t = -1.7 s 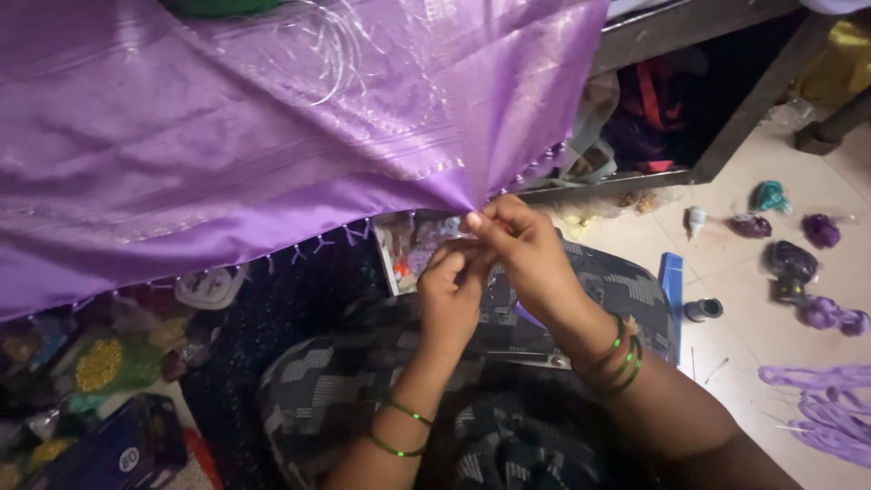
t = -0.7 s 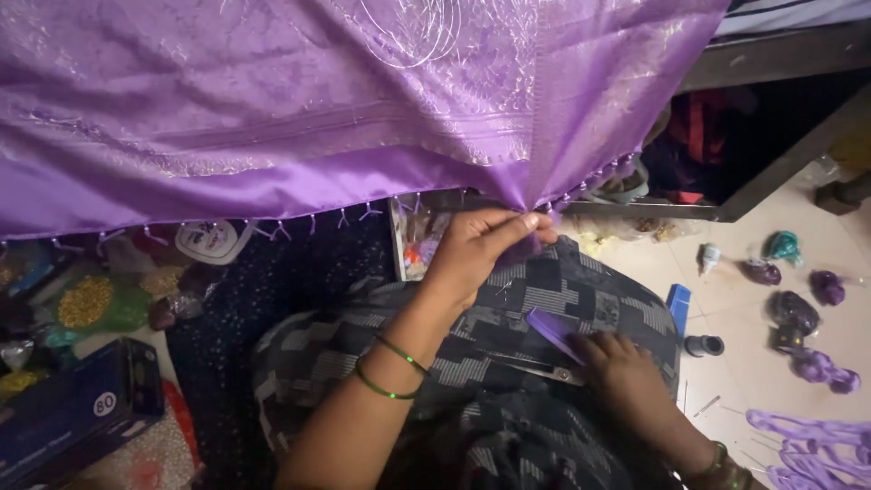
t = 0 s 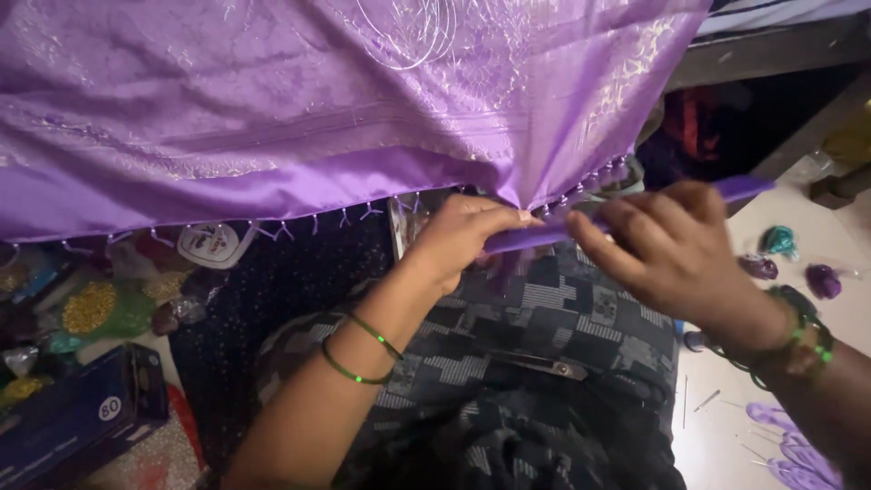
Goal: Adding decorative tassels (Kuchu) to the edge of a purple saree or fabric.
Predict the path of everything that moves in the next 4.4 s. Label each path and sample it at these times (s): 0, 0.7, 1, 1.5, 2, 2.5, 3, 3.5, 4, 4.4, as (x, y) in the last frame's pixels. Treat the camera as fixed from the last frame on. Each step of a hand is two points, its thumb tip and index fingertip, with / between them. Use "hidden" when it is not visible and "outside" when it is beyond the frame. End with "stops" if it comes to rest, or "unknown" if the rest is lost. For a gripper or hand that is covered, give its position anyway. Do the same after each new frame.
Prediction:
purple comb: (619, 218) (632, 214) (630, 222) (560, 339) (515, 354) stops
purple saree: (347, 102) (357, 116) (357, 117) (361, 126) (356, 108) (350, 96) (355, 98) (356, 98) (349, 104) (350, 106)
purple thread tassel: (506, 264) (509, 291) (512, 269) (501, 264) (517, 243) (520, 252) (524, 256) (522, 237) (522, 260) (526, 240)
left hand: (523, 221)/(539, 231) (520, 216)/(533, 227) (522, 214)/(534, 227) (516, 221)/(525, 227) (517, 250)/(508, 235) (531, 228)/(536, 227) (528, 228)/(529, 222) (531, 243)/(523, 234) (531, 234)/(540, 230) (538, 226)/(538, 223)
right hand: (590, 241)/(567, 221) (587, 244)/(575, 224) (576, 242)/(572, 226) (571, 372)/(539, 357) (531, 223)/(517, 231) (562, 228)/(560, 213) (533, 235)/(518, 237) (536, 212)/(523, 220) (537, 248)/(522, 249) (588, 134)/(600, 134)

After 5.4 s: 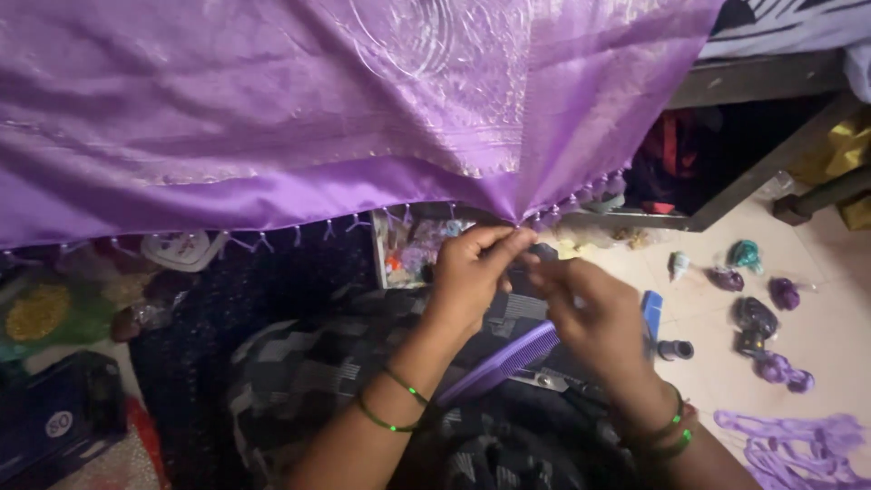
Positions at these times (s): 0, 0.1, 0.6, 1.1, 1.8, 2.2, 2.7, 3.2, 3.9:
purple saree: (347, 106) (343, 112) (339, 128) (338, 126) (345, 117) (336, 106) (337, 109) (337, 113) (335, 116)
purple thread tassel: (523, 256) (521, 251) (508, 255) (507, 303) (520, 255) (515, 252) (486, 284) (483, 237) (499, 267)
thin silver thread: (528, 260) (505, 270) (630, 256) (503, 288) (508, 301) (501, 288) (515, 232) (484, 210) (514, 237)
left hand: (525, 237)/(531, 236) (515, 233)/(526, 233) (497, 224)/(511, 223) (519, 241)/(531, 245) (512, 236)/(527, 240) (511, 236)/(522, 241) (513, 245)/(518, 243) (485, 226)/(483, 213) (499, 243)/(503, 233)
right hand: (541, 278)/(542, 265) (539, 295)/(538, 285) (830, 275)/(818, 264) (519, 328)/(497, 276) (531, 321)/(536, 281) (528, 300)/(529, 289) (546, 212)/(525, 198) (484, 193)/(484, 178) (530, 251)/(525, 231)

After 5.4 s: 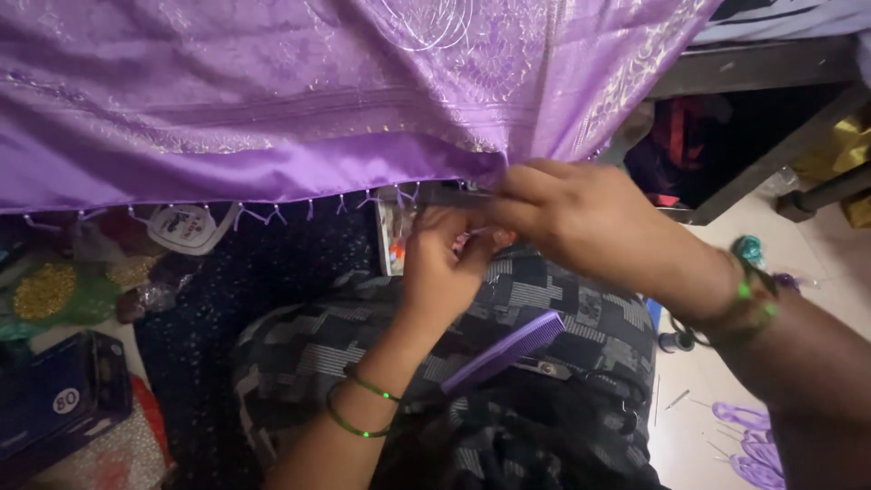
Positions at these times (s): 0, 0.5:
purple thread tassel: (476, 240) (495, 234)
thin silver thread: (483, 229) (510, 223)
right hand: (528, 219)/(493, 205) (525, 220)/(527, 212)

